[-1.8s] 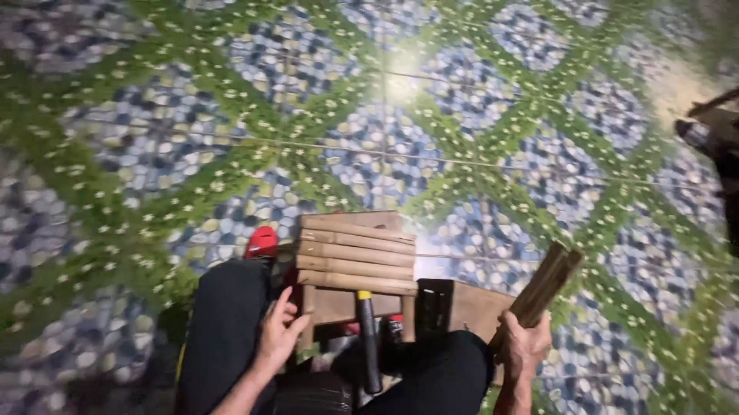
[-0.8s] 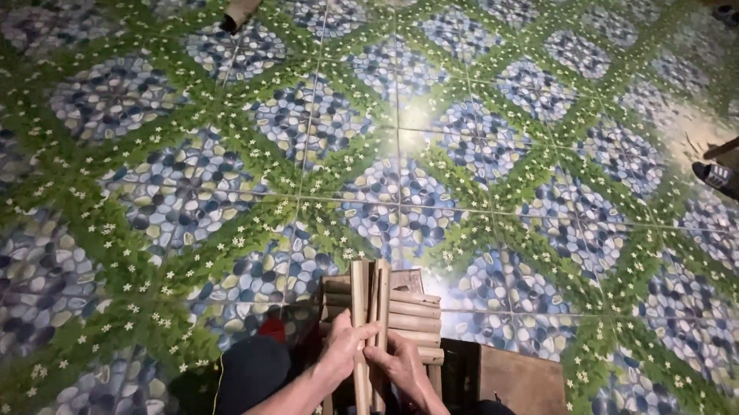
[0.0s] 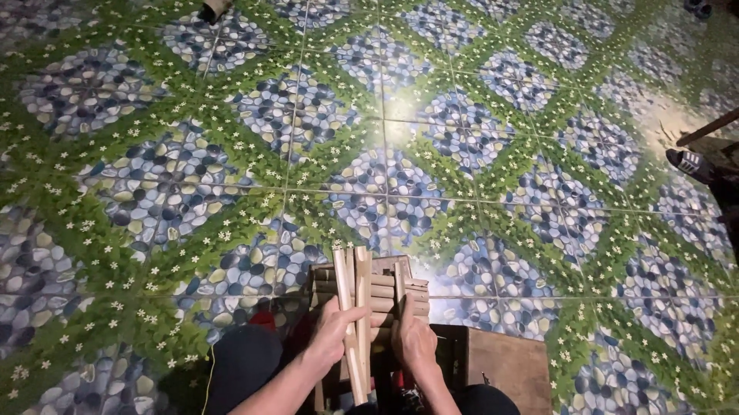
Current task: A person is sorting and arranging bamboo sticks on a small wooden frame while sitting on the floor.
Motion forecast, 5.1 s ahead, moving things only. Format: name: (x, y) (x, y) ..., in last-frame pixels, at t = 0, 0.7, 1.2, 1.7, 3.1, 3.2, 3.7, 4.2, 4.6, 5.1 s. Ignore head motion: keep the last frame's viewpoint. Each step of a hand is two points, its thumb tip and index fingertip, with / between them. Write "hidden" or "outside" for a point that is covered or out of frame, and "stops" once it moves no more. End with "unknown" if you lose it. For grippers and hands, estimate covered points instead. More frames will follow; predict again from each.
bundle of bamboo slats: (354, 320) (356, 324) (360, 327) (359, 327) (343, 322) (344, 322) (323, 307) stops
narrow bamboo slat: (402, 314) (396, 309) (387, 307) (389, 303) (372, 321) (372, 321) (348, 298) (350, 298) (346, 302) (349, 304)
left hand: (368, 306)/(351, 298) (367, 317)/(358, 301) (373, 318)/(359, 306) (377, 320)/(368, 302) (362, 317)/(368, 316) (363, 317)/(369, 318) (333, 294)/(341, 292) (333, 294)/(329, 270) (337, 298)/(333, 272) (339, 305)/(339, 276)
right hand: (400, 322)/(411, 293) (399, 303)/(406, 288) (383, 311)/(392, 330) (387, 307)/(390, 321) (379, 324)/(379, 333) (379, 324)/(378, 331) (389, 334)/(380, 320) (387, 329)/(385, 316) (384, 332)/(382, 345) (385, 336)/(377, 347)

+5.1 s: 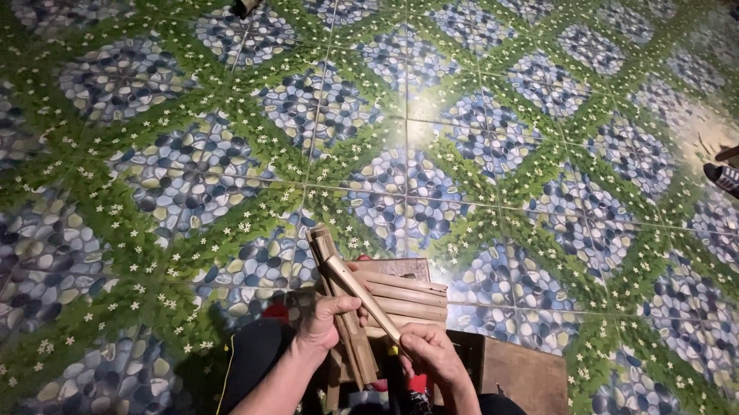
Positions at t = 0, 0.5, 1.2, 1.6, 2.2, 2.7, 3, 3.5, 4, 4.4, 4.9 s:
bundle of bamboo slats: (343, 307) (356, 317) (386, 338) (386, 339) (385, 343) (370, 327) (366, 324) (327, 297) (322, 293) (323, 294) (327, 298)
narrow bamboo slat: (367, 302) (378, 315) (402, 357) (402, 360) (401, 362) (392, 335) (392, 335) (366, 307) (364, 297) (364, 297) (361, 304)
left hand: (358, 302)/(358, 273) (371, 316)/(381, 310) (405, 351)/(412, 340) (407, 354)/(414, 341) (407, 357)/(416, 338) (394, 321)/(395, 328) (388, 317)/(386, 324) (338, 281)/(336, 274) (330, 279)/(321, 257) (332, 281)/(324, 258) (343, 285)/(341, 294)
right hand: (402, 337)/(393, 347) (402, 340)/(391, 340) (409, 324)/(413, 335) (414, 323)/(414, 339) (416, 325)/(415, 336) (384, 352)/(396, 336) (391, 339)/(389, 343) (409, 333)/(394, 337) (404, 346)/(407, 319) (403, 341)/(405, 322) (395, 341)/(387, 348)

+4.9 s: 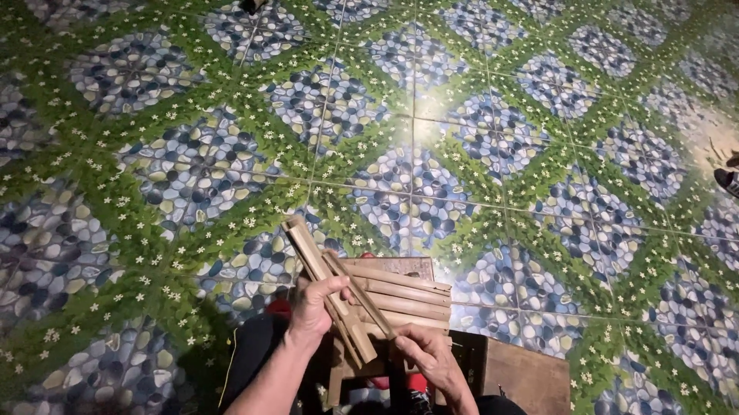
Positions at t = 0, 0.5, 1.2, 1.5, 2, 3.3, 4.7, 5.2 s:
bundle of bamboo slats: (330, 293) (351, 304) (354, 307) (354, 306) (358, 310) (350, 308) (349, 304) (312, 284)
narrow bamboo slat: (364, 300) (406, 303) stops
wide bamboo slat: hidden hidden (373, 310) (379, 308) (386, 311) (387, 323) (387, 324) (357, 297)
left hand: (347, 281)/(344, 289) (349, 272)/(355, 264) (367, 290)/(355, 281) (374, 291)/(350, 283) (378, 301)/(358, 291) (373, 299)/(358, 306) (368, 291)/(375, 272) (329, 264)/(333, 261)
right hand: (397, 338)/(389, 345) (409, 329)/(408, 336) (412, 317)/(418, 325) (400, 315)/(397, 330) (394, 330)/(395, 338) (398, 337)/(376, 326) (393, 335)/(381, 347) (398, 350)/(382, 327)

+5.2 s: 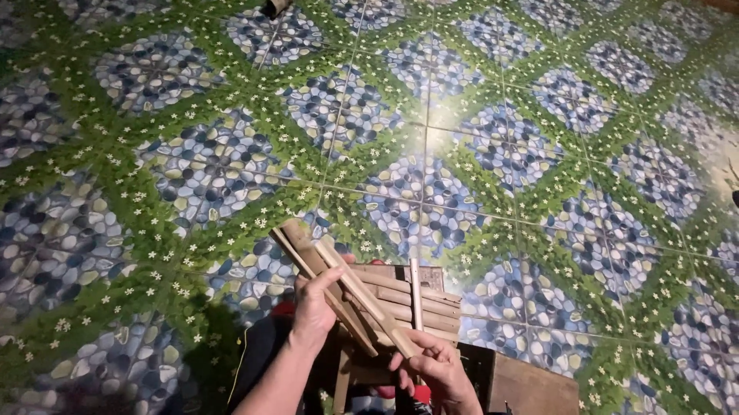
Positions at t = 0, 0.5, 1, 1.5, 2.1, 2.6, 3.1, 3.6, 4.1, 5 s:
wide bamboo slat: (368, 303) (373, 296) (380, 291) (399, 298) (404, 300) (412, 303) (417, 304) (410, 302) (409, 300) (392, 311)
left hand: (342, 270)/(346, 267) (337, 266)/(337, 254) (335, 267)/(328, 240) (343, 276)/(337, 243) (351, 277)/(349, 263) (355, 284)/(354, 258) (357, 286)/(356, 259) (357, 280)/(351, 273) (356, 286)/(351, 267) (343, 277)/(347, 259)
right hand: (408, 360)/(391, 335) (424, 358)/(416, 320) (437, 343)/(427, 313) (448, 343)/(448, 311) (470, 326)/(459, 326) (468, 331)/(467, 320) (471, 339)/(472, 320) (481, 328)/(471, 331) (477, 326)/(469, 327) (439, 345)/(429, 339)

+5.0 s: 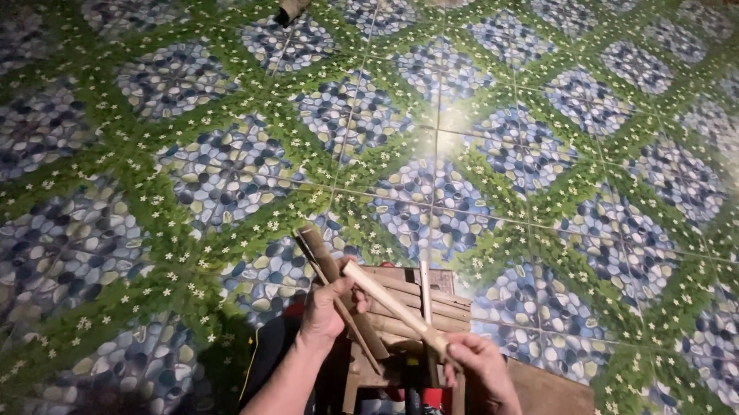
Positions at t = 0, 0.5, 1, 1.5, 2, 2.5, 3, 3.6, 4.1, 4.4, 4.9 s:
bundle of bamboo slats: (341, 297) (365, 314) (378, 320) stops
wide bamboo slat: (402, 314) (398, 322) (406, 330) (406, 330) (399, 332) (402, 328) (402, 328) (402, 330) (406, 330) (419, 326) (416, 328)
left hand: (352, 279)/(356, 260) (390, 300)/(391, 299) (401, 312)/(410, 314) (400, 311)/(409, 309) (403, 315)/(403, 285) (397, 308)/(408, 305) (400, 313)/(408, 309) (402, 312)/(392, 308) (400, 308)/(384, 299) (398, 296)/(377, 295) (395, 303)/(388, 304)
right hand: (449, 348)/(439, 342) (408, 372)/(415, 372) (399, 385)/(399, 387) (404, 374)/(400, 385) (399, 375)/(394, 375) (406, 365)/(385, 359) (404, 369)/(390, 353) (406, 358)/(393, 361) (404, 349)/(412, 361) (415, 338)/(416, 343) (415, 334)/(433, 349)

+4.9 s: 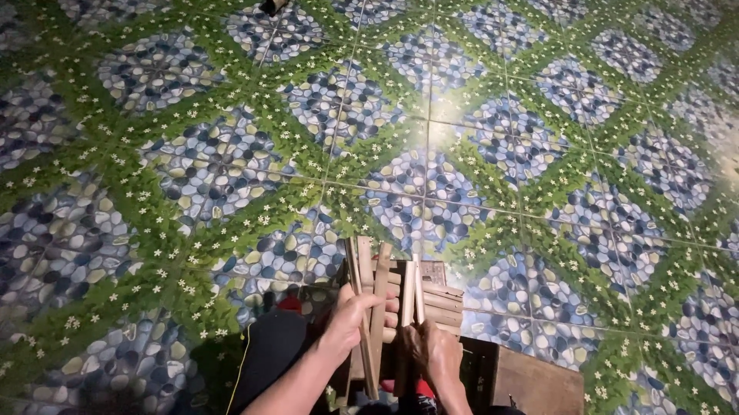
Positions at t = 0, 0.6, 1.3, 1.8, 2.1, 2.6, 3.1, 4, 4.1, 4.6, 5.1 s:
bundle of bamboo slats: (365, 315) (364, 316) (366, 316) (360, 312) (358, 310) (355, 307) (333, 292) stops
bamboo slat with knotted end: (378, 311) (377, 312) (387, 316) (395, 313) (396, 321) (396, 326) (390, 294) (404, 291) stops
left hand: (386, 296)/(379, 298) (387, 296)/(386, 297) (391, 301)/(395, 288) (384, 294)/(382, 284) (384, 296)/(383, 297) (375, 288)/(371, 289) (350, 270)/(356, 267) (342, 269)/(340, 253) (345, 269)/(345, 263) (354, 277)/(355, 276) (354, 280)/(356, 282)
right hand: (407, 326)/(425, 341) (407, 322)/(421, 316) (392, 333)/(390, 339) (408, 328)/(403, 317) (408, 333)/(394, 337) (405, 337)/(395, 349) (436, 339)/(427, 321) (482, 322)/(466, 305) (476, 323)/(465, 306) (464, 317)/(464, 310) (454, 320)/(464, 311)

